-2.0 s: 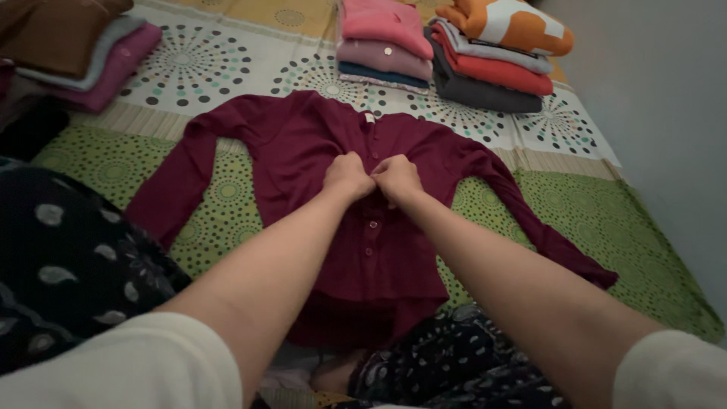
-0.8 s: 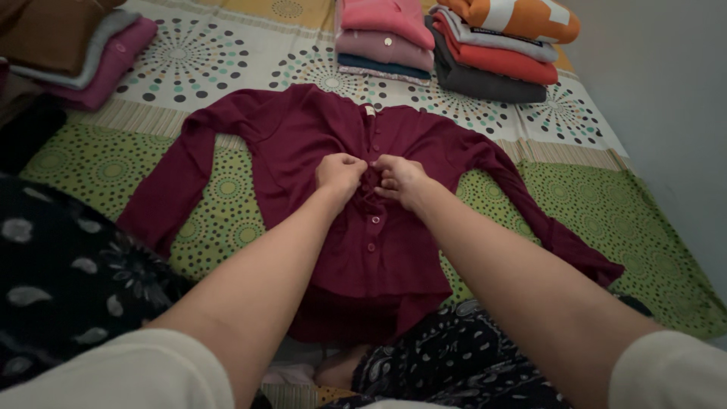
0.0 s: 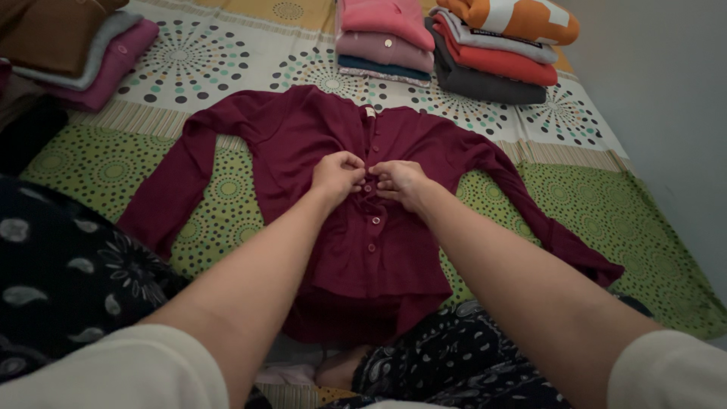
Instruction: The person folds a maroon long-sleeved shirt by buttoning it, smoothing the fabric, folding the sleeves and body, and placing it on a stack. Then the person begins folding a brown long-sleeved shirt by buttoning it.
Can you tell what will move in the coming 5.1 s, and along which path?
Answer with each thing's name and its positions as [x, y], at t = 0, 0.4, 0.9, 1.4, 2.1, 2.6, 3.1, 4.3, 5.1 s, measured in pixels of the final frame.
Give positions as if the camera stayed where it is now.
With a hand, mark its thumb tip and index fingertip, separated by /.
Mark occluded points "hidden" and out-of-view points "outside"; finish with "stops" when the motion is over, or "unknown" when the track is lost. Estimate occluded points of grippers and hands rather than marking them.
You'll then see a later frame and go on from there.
left hand: [362, 172]/[363, 167] [366, 177]/[369, 168] [364, 174]/[367, 174] [366, 169]/[357, 163] [360, 164]/[354, 165] [358, 163]/[361, 165] [362, 168]/[365, 164] [368, 152]/[354, 140] [362, 143]/[364, 144]
right hand: [373, 170]/[376, 172] [371, 171]/[373, 176] [375, 173]/[373, 181] [374, 171]/[375, 171] [365, 162]/[371, 168] [368, 167]/[377, 168] [367, 168]/[373, 174] [377, 155]/[381, 155] [373, 148]/[377, 152]

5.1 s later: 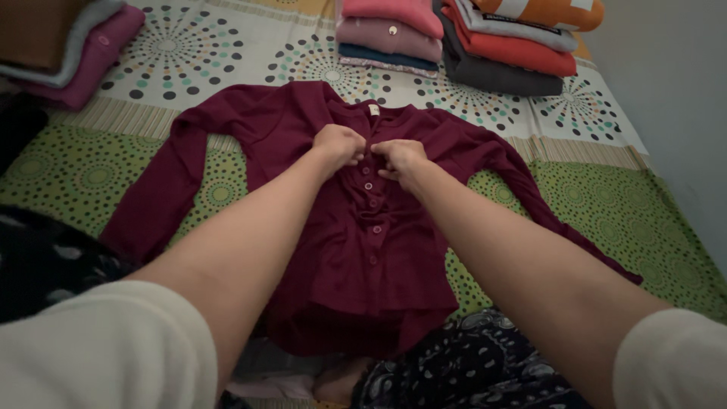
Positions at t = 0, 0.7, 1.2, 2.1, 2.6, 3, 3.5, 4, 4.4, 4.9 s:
left hand: [362, 143]/[365, 144] [366, 152]/[366, 141] [360, 149]/[366, 144] [373, 123]/[358, 118] [378, 119]/[358, 122] [368, 122]/[370, 126] [371, 126]/[371, 122] [370, 130]/[372, 125] [357, 115]/[363, 109] [290, 76]/[287, 69]
right hand: [374, 148]/[378, 152] [375, 147]/[375, 151] [373, 147]/[375, 151] [381, 128]/[384, 128] [379, 122]/[386, 126] [378, 123]/[386, 125] [379, 125]/[384, 128] [381, 128]/[381, 130] [388, 124]/[393, 123] [454, 102]/[456, 98]

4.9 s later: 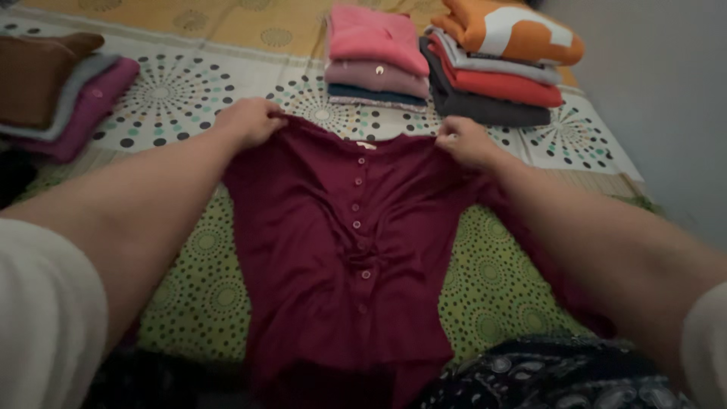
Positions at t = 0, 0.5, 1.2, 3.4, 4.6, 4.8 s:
maroon long-sleeved buttoned shirt: [354, 250] [363, 224] [367, 249] [525, 149] [342, 250] [347, 256]
left hand: [280, 125]/[277, 118] [271, 73]/[281, 95] [261, 122]/[263, 117] unknown
right hand: [439, 140]/[442, 136] [514, 91]/[495, 82] [544, 99]/[535, 95] [663, 231]/[638, 171] [522, 252]/[530, 250] [527, 245]/[530, 247]

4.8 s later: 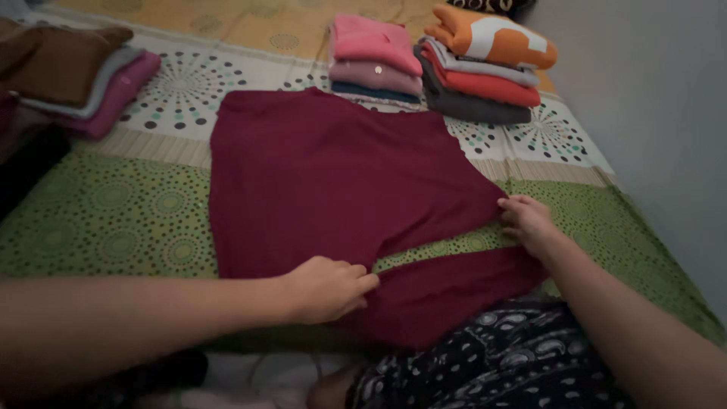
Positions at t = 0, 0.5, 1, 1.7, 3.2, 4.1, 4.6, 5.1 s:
maroon long-sleeved buttoned shirt: [346, 199] [349, 211] [352, 206] [355, 212] [335, 203] [333, 189] [326, 192] [336, 199]
left hand: [365, 311]/[368, 293] [352, 386]/[350, 386] [384, 287]/[390, 278] [302, 222]/[288, 212] [219, 167]/[194, 158] [189, 68]/[178, 60] [280, 116]/[285, 94] [259, 178]/[245, 150]
right hand: [502, 204]/[506, 207] [512, 219]/[514, 220] [517, 218]/[513, 217] [468, 211]/[472, 183] [439, 187]/[456, 165] [447, 103]/[445, 88] [393, 115]/[397, 96] [433, 172]/[454, 149]

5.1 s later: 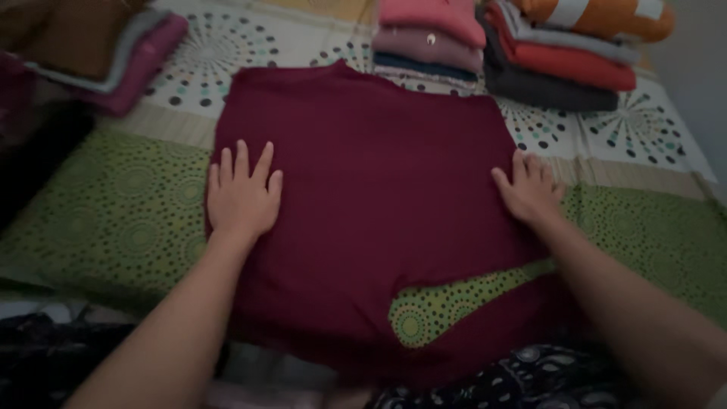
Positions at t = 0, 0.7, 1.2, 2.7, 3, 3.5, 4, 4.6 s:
maroon long-sleeved buttoned shirt: [369, 199] [375, 208] [378, 211] [364, 165] [370, 162] [366, 159] [372, 161] [367, 197]
left hand: [283, 172]/[269, 138] [320, 252]/[309, 211] [239, 279]/[274, 245] [231, 186]/[220, 186] [232, 174]/[218, 185] [221, 172]/[212, 177] [224, 181]/[211, 186] [299, 219]/[311, 202]
right hand: [488, 171]/[517, 142] [518, 213]/[536, 184] [532, 264]/[510, 221] [517, 118]/[493, 117] [487, 22]/[468, 35] [521, 193]/[521, 182] [532, 174]/[537, 173] [544, 226]/[552, 229]

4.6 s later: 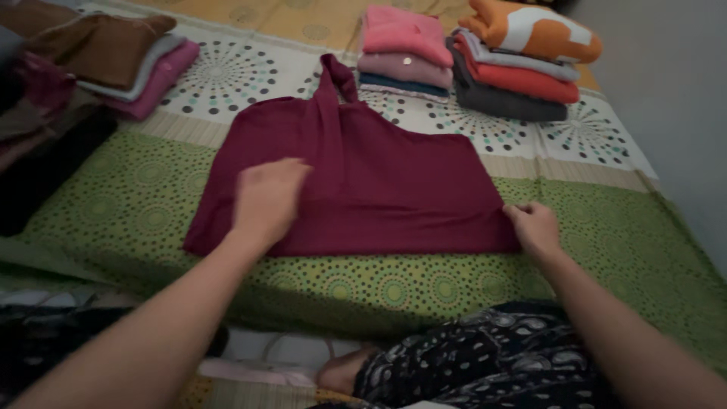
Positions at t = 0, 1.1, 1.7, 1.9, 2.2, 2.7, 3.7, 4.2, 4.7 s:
maroon long-sleeved buttoned shirt: [352, 187] [347, 183] [342, 185] [336, 186] [323, 193] [332, 189] [351, 187] stops
left hand: [292, 190]/[303, 176] [404, 235]/[407, 200] [216, 208]/[198, 190] [217, 200]/[200, 196] [216, 193]/[203, 191] [207, 202]/[204, 200] [217, 206]/[210, 199] [219, 201]/[215, 196] [213, 213]/[226, 201]
right hand: [504, 207]/[513, 212] [438, 215]/[448, 182] [460, 212]/[480, 184] [404, 190]/[405, 154] [255, 174]/[227, 156] [307, 141]/[304, 136] [549, 215]/[542, 183] [528, 197]/[521, 187] [568, 197]/[568, 189]

